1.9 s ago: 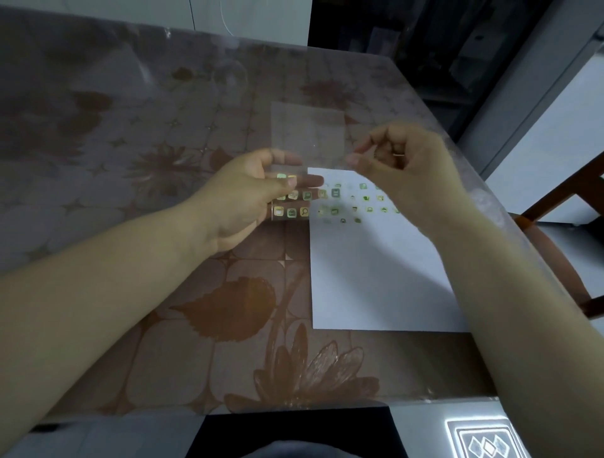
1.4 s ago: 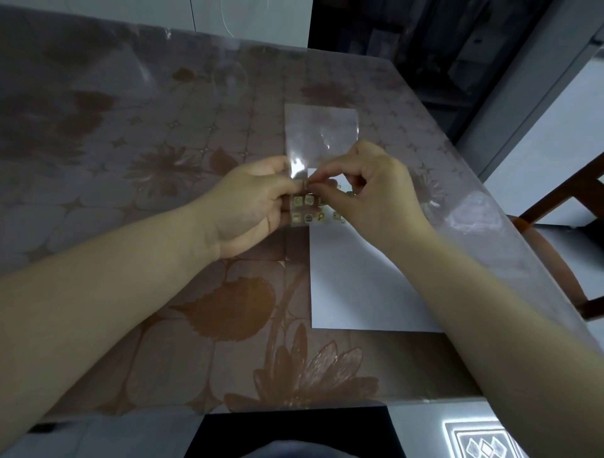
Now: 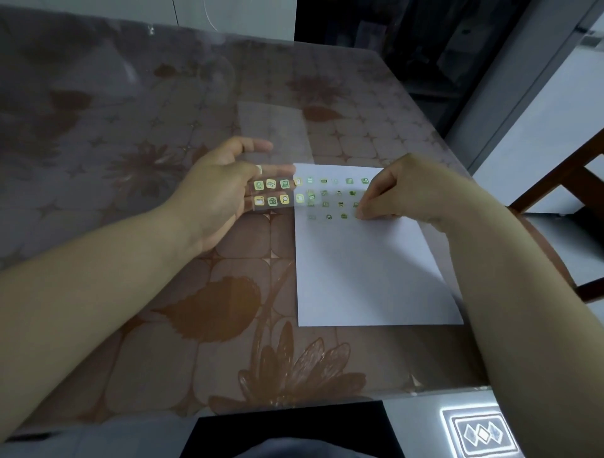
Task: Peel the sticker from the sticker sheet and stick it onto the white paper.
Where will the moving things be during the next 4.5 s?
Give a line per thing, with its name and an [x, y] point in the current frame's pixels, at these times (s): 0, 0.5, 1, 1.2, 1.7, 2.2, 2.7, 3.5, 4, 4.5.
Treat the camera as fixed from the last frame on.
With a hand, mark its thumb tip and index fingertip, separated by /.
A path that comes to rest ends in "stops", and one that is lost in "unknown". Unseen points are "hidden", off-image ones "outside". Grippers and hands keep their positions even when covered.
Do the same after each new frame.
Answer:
clear plastic sticker sheet: [277, 156] [294, 161] [300, 159] [303, 160] [277, 152] [279, 150] [295, 154] [289, 160] [278, 145] [275, 145]
small green square sticker: [259, 170] [273, 174] [285, 183] [287, 185] [382, 214] [374, 217] stops
small pale green square sticker: [260, 185] [274, 191] [268, 188] [265, 187] [260, 185] [259, 184] [272, 191] [283, 193] [390, 187] [389, 213]
small yellow square sticker: [271, 184] [285, 190] [279, 187] [277, 186] [271, 183] [271, 181] [283, 188] [276, 182] [272, 179] [268, 179]
small green square sticker: [285, 183] [299, 191] [293, 187] [291, 185] [285, 181] [284, 181] [298, 187] [290, 181] [285, 178] [282, 177]
small yellow square sticker: [297, 182] [312, 190] [306, 185] [304, 183] [299, 178] [298, 177] [312, 185] [303, 177] [298, 173] [295, 173]
small teal square sticker: [311, 180] [325, 188] [319, 183] [317, 181] [311, 176] [311, 174] [326, 182] [317, 174] [311, 169] [309, 169]
small green square sticker: [311, 197] [326, 206] [320, 200] [317, 198] [312, 193] [312, 191] [327, 200] [319, 191] [314, 185] [311, 185]
small pale yellow square sticker: [300, 198] [313, 206] [307, 202] [305, 200] [299, 196] [299, 195] [313, 203] [306, 194] [302, 189] [298, 189]
small orange-yellow square sticker: [284, 199] [298, 206] [316, 213] [316, 215] [284, 197] [284, 197] [297, 204] [290, 197] [287, 192] [283, 192]
small dark green square sticker: [273, 201] [286, 208] [304, 215] [304, 218] [273, 200] [272, 200] [284, 206] [278, 199] [274, 195] [271, 196]
small yellow square sticker: [260, 201] [274, 207] [290, 217] [292, 219] [259, 201] [259, 200] [271, 206] [291, 212] [262, 197] [258, 196]
left hand: [258, 174]/[277, 150] [277, 179]/[296, 156] [294, 203]/[312, 169] [288, 201]/[306, 171] [262, 170]/[280, 156] [262, 171]/[280, 155] [278, 179]/[296, 160] [279, 204]/[303, 166] [262, 180]/[272, 147] [255, 181]/[268, 148]
right hand: [353, 213]/[358, 211] [352, 187]/[387, 187] [287, 176]/[286, 165] [293, 186]/[289, 177] [374, 212]/[376, 207] [368, 213]/[373, 209] [378, 165]/[384, 175] [288, 193]/[278, 175] [384, 189]/[382, 185] [383, 215]/[382, 206]

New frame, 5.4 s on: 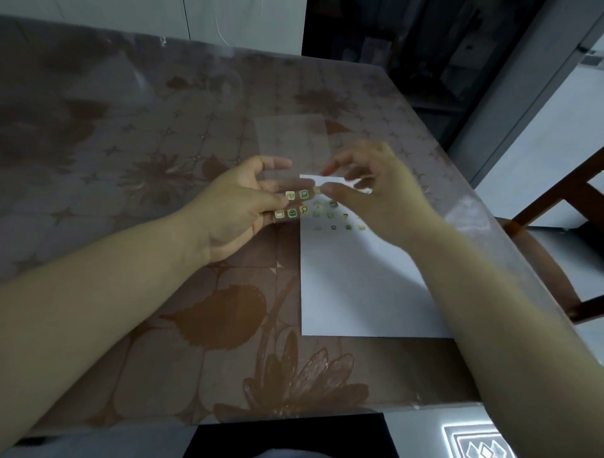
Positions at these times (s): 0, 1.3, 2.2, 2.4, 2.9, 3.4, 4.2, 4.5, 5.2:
clear plastic sticker sheet: [297, 166] [261, 144] [281, 151] [290, 150] [300, 156] [295, 157] [284, 154] [286, 155] [296, 161]
small yellow square sticker: [291, 195] [319, 245] stops
small green square sticker: [304, 194] [274, 171] [291, 180] [301, 179] [308, 190] [324, 190] [335, 241] stops
small yellow square sticker: [317, 190] [284, 165] [302, 176] [313, 174] [315, 179] [317, 184] [304, 181] [306, 182] [316, 188]
small teal square sticker: hidden [295, 161] [314, 173] [325, 171] hidden hidden [317, 179] [319, 180] [329, 186]
small green square sticker: hidden [300, 177] [317, 189] [329, 188] hidden hidden [319, 195] [321, 197] [330, 204]
small pale yellow square sticker: [319, 207] [290, 181] [306, 193] [316, 192] [318, 196] [320, 201] [306, 200] [308, 201] [316, 206]
small orange-yellow square sticker: [304, 210] [276, 185] [291, 197] [302, 195] [309, 204] [304, 205] [291, 202] [292, 203] [299, 208]
small dark green square sticker: [293, 212] [266, 190] [281, 200] [289, 199] [299, 208] [292, 208] [278, 205] [281, 206] [286, 210]
small yellow square sticker: [279, 214] [256, 193] [269, 202] [278, 200] [287, 211] [280, 209] [266, 206] [268, 207] [273, 210]
left hand: [288, 203]/[297, 165] [258, 177]/[255, 143] [267, 182]/[277, 147] [274, 182]/[288, 150] [292, 189]/[306, 163] [292, 188]/[293, 158] [277, 185]/[281, 157] [279, 185]/[284, 157] [287, 191]/[295, 165]
right hand: [319, 187]/[322, 176] [315, 240]/[318, 239] [322, 206]/[358, 199] [374, 149]/[391, 143] [313, 188]/[309, 168] [322, 191]/[324, 191] [327, 239]/[333, 238] [328, 242]/[337, 239] [328, 187]/[337, 185]

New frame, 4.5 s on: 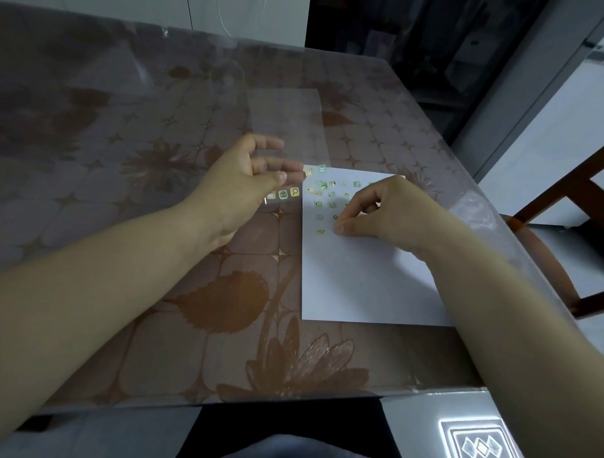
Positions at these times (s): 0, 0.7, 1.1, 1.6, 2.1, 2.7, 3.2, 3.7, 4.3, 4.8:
clear plastic sticker sheet: [289, 144] [300, 149] [308, 150] [305, 158] [285, 142] [287, 145] [293, 147] [302, 150] [280, 151] [281, 151]
small yellow square sticker: [309, 171] [318, 177] [322, 177] [320, 177] [363, 221] [351, 228] stops
small teal square sticker: [322, 169] [332, 175] [327, 174] [320, 172] [314, 171] [317, 174] [322, 179] [334, 179] [378, 206] [368, 229]
small green square sticker: [324, 186] [332, 193] [334, 196] [337, 200] [315, 189] [317, 192] [321, 198] [332, 198] [317, 195] [316, 196]
small pale yellow square sticker: [311, 190] [318, 195] [325, 197] [323, 200] [301, 191] [302, 194] [308, 200] [317, 199] [303, 199] [301, 200]
small orange-yellow square sticker: [294, 192] [301, 197] [309, 198] [307, 201] [285, 192] [286, 195] [290, 199] [300, 200] [287, 201] [286, 203]
small dark green square sticker: [283, 195] [289, 198] [296, 200] [294, 203] [273, 194] [273, 197] [278, 201] [286, 200] [274, 203] [274, 204]
small yellow square sticker: [271, 195] [276, 198] [282, 200] [280, 202] hidden hidden [266, 201] [271, 199] [262, 203] [262, 205]
left hand: [282, 174]/[287, 146] [290, 180]/[298, 153] [306, 179]/[313, 155] [307, 181]/[311, 153] [283, 173]/[285, 145] [285, 176]/[288, 146] [290, 180]/[297, 155] [306, 180]/[310, 164] [294, 176]/[303, 170] [293, 174]/[302, 170]
right hand: [330, 231]/[339, 228] [331, 176]/[340, 173] [323, 176]/[323, 161] [320, 177]/[321, 159] [356, 216]/[358, 216] [343, 226]/[344, 222] [363, 172]/[388, 181] [333, 183]/[335, 164] [373, 204]/[373, 202] [359, 228]/[362, 223]

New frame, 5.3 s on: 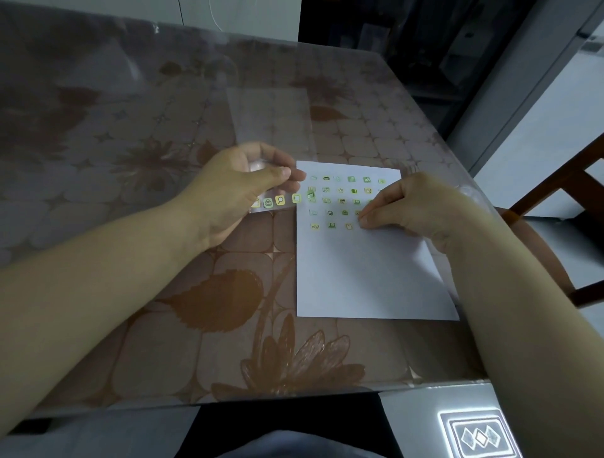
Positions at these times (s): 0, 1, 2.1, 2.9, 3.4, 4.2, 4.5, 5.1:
clear plastic sticker sheet: [274, 148] [282, 154] [270, 140] [268, 141] [276, 144] [282, 155] [286, 143] [282, 136]
small green square sticker: [311, 194] [321, 195] [385, 217] [378, 226] stops
small pale yellow square sticker: [296, 197] [307, 200] [299, 187] [298, 185] [306, 189] [316, 198] [382, 181] [393, 225]
left hand: [289, 171]/[295, 166] [294, 176]/[306, 169] [303, 193]/[300, 165] [300, 191]/[295, 163] [305, 196]/[308, 165] [311, 207]/[317, 172] [306, 203]/[313, 170] [297, 193]/[304, 175]
right hand: [354, 221]/[359, 216] [333, 184]/[345, 179] [376, 214]/[377, 211] [371, 222]/[377, 221] [381, 214]/[407, 212] [319, 194]/[314, 182] [380, 177]/[379, 183] [385, 225]/[389, 222]

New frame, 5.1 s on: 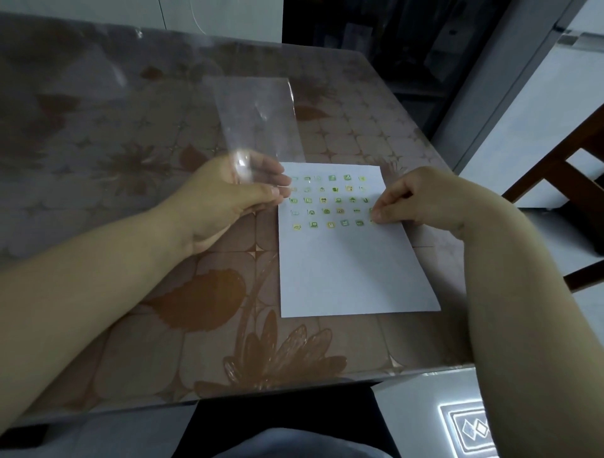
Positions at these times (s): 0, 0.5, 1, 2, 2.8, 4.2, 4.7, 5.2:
clear plastic sticker sheet: [260, 136] [266, 133] [266, 144] [251, 131] [270, 137] [281, 154] [262, 141] [276, 141]
small orange-yellow square sticker: hidden hidden [284, 189] [297, 246] stops
small dark green square sticker: hidden hidden hidden [262, 181] [274, 192] [289, 206] [318, 238] [315, 240]
left hand: [278, 191]/[283, 173] [278, 195]/[286, 176] [282, 189]/[291, 164] [258, 184]/[263, 144] [268, 193]/[282, 151] [282, 205]/[304, 164] [261, 197]/[279, 153] [268, 200]/[288, 156]
right hand: [366, 219]/[370, 216] [368, 224]/[390, 204] [296, 184]/[297, 178] [290, 239]/[290, 242] [297, 208]/[313, 199] [294, 202]/[295, 205] [318, 232]/[318, 235] [312, 236]/[314, 235]

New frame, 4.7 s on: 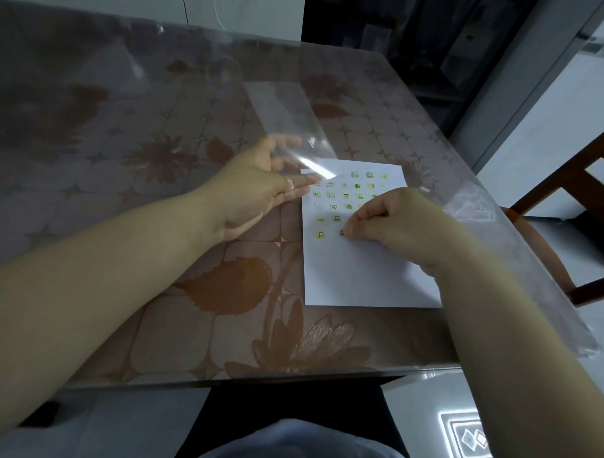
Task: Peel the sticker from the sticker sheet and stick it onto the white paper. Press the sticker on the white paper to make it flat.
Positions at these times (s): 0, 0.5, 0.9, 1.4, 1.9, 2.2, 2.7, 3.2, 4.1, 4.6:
clear plastic sticker sheet: [292, 134] [306, 135] [307, 137] [313, 148] [306, 107] [276, 123] hidden hidden hidden hidden
small yellow square sticker: [290, 184] [296, 190] [299, 190] [305, 196] [367, 176] [367, 227] [358, 233] stops
left hand: [288, 189]/[308, 147] [294, 193]/[316, 150] [297, 192]/[318, 151] [306, 194]/[330, 160] [298, 155]/[309, 159] [266, 145]/[268, 150] [238, 197]/[230, 141] [251, 217]/[227, 156] [275, 172]/[304, 151] [266, 159]/[316, 158]
right hand: [342, 226]/[342, 230] [336, 230]/[338, 229] [336, 191]/[346, 194] [313, 195]/[307, 186] [365, 170]/[368, 179] [362, 222]/[364, 224] [354, 225]/[356, 227] [352, 230]/[362, 226] [393, 184]/[406, 198] [355, 155]/[332, 147]

